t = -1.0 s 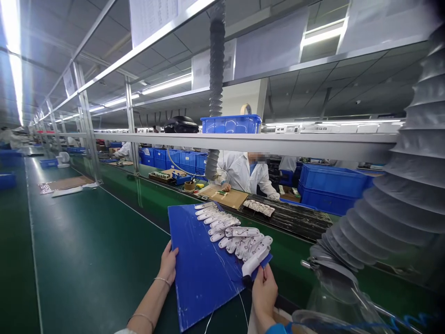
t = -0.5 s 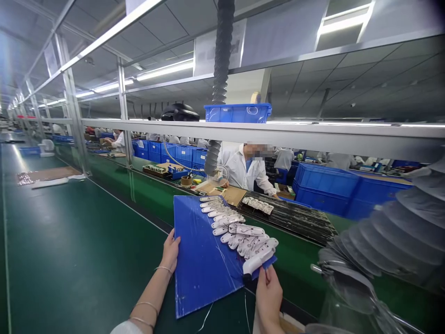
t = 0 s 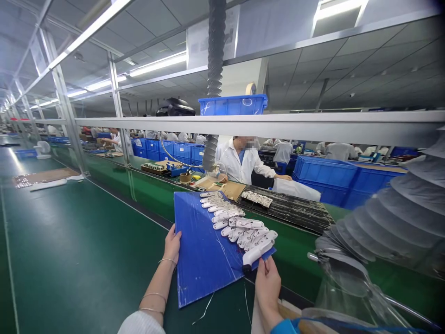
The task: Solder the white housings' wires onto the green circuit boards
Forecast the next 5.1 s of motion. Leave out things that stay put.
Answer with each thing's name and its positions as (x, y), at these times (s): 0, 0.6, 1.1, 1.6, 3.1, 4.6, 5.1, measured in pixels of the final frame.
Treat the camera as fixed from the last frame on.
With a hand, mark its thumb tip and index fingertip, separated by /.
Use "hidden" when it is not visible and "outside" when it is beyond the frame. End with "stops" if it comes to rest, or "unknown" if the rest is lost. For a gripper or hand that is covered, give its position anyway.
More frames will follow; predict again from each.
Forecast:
blue tray of white housings: (217, 243) (214, 247) (212, 220) (220, 244) (215, 246) stops
left hand: (180, 228)/(178, 223) (181, 231)/(178, 223) (259, 245)/(257, 242) (183, 225)/(182, 221) (183, 230)/(180, 221) (183, 224)/(182, 222) (182, 223)/(182, 223)
right hand: (260, 257)/(263, 250) (261, 256)/(260, 251) (283, 256)/(285, 252) (262, 259)/(266, 255) (262, 258)/(265, 252) stops

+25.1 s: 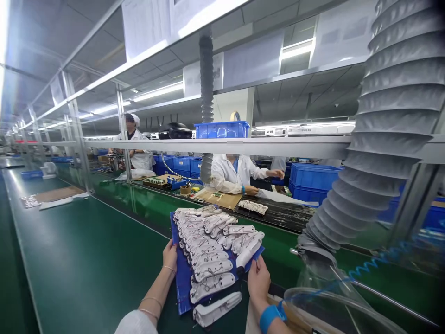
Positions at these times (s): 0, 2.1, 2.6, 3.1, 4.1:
blue tray of white housings: (212, 252) (168, 311) stops

